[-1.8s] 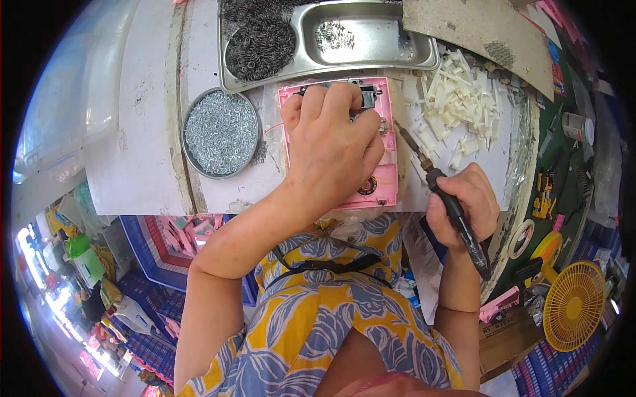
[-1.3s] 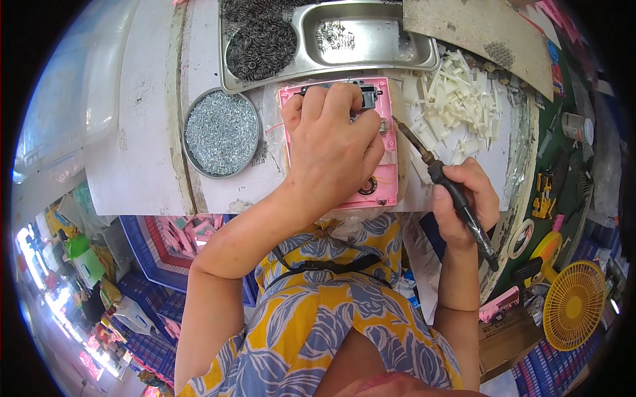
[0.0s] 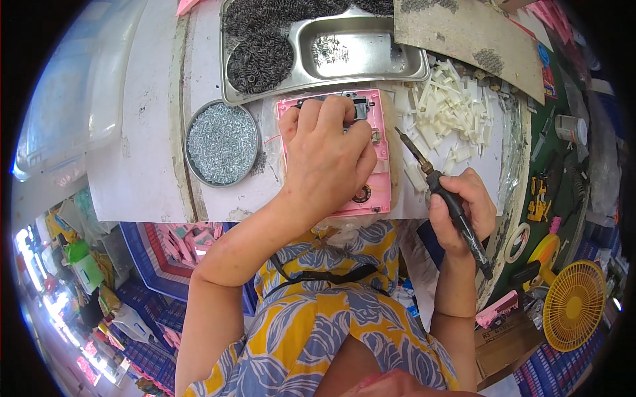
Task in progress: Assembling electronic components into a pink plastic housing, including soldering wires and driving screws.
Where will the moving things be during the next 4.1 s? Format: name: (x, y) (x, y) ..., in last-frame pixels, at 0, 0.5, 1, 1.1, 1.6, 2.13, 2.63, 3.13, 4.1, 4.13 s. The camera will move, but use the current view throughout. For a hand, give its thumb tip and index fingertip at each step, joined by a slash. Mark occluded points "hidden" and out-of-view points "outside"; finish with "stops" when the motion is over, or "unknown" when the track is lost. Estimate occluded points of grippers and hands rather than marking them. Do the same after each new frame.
black-handled soldering iron: (443, 195) (447, 192) (446, 191) (446, 189) (430, 140) (329, 96) (365, 106) stops
left hand: (367, 145)/(360, 141) (328, 158)/(321, 133) (288, 145)/(284, 137) (285, 144)/(281, 136) (332, 129)/(329, 129) (299, 131)/(298, 124) (291, 140)/(289, 136) (297, 127)/(291, 118) (332, 127)/(331, 125) (333, 127)/(331, 124)
right hand: (432, 193)/(444, 179) (436, 193)/(449, 179) (435, 192)/(448, 176) (435, 192)/(448, 175) (417, 155)/(432, 123) (323, 98)/(299, 63) (347, 120)/(342, 82) (351, 125)/(347, 90) stops

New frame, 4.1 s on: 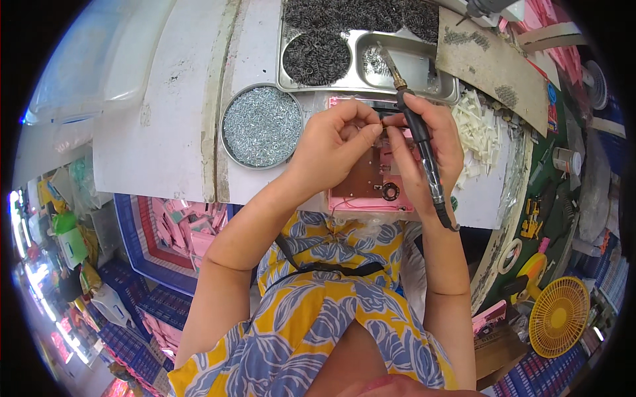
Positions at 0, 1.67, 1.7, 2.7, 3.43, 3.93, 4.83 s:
black-handled soldering iron: (413, 121) (433, 188) (433, 188) (434, 181) (437, 177) (437, 178) (466, 190)
right hand: (391, 129)/(405, 97) (422, 186)/(426, 168) (422, 186)/(425, 168) (427, 179)/(425, 161) (426, 175)/(429, 157) (428, 178)/(428, 157) (456, 196)/(468, 173)

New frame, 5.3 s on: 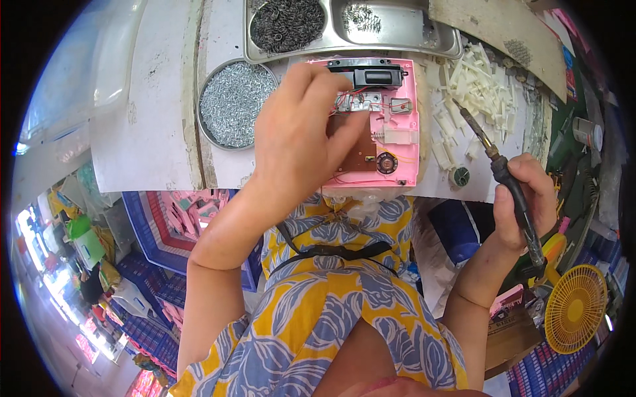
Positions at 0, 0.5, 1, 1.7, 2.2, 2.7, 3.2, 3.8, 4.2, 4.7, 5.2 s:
black-handled soldering iron: (506, 179) (479, 166) (443, 142) (441, 143) (454, 149) (500, 172) (505, 189) (462, 212) (455, 210) (469, 210) (467, 210)
left hand: (354, 115)/(350, 92) (354, 97)/(348, 94) (354, 99)/(351, 96) (355, 96)/(350, 98) (354, 96)/(349, 98) (373, 146)/(377, 127) (389, 158)/(397, 154) (383, 157)/(391, 149) (374, 165)/(395, 153) (376, 163)/(392, 152) (379, 165)/(394, 157)
right hand: (497, 186)/(514, 161) (470, 172)/(481, 147) (434, 144)/(433, 120) (432, 144)/(431, 120) (444, 152)/(448, 126) (489, 176)/(502, 150) (495, 195)/(511, 170) (455, 218)/(462, 198) (447, 214)/(452, 195) (461, 218)/(468, 195) (460, 218)/(467, 196)

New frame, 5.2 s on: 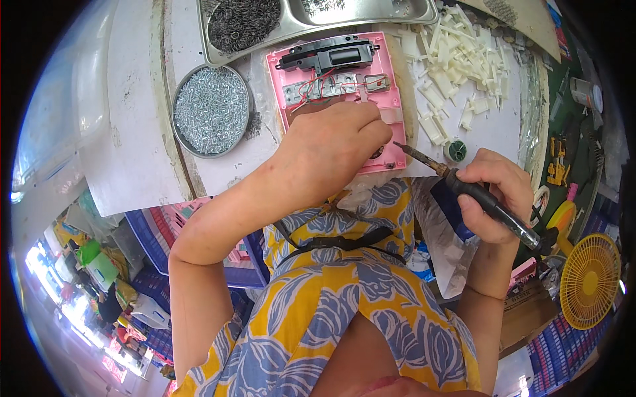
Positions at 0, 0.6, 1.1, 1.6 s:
black-handled soldering iron: (466, 189) (454, 189) (526, 208) (596, 232)
right hand: (459, 197)/(463, 173) (445, 197)/(447, 175) (527, 220)/(535, 195) (597, 231)/(599, 230)

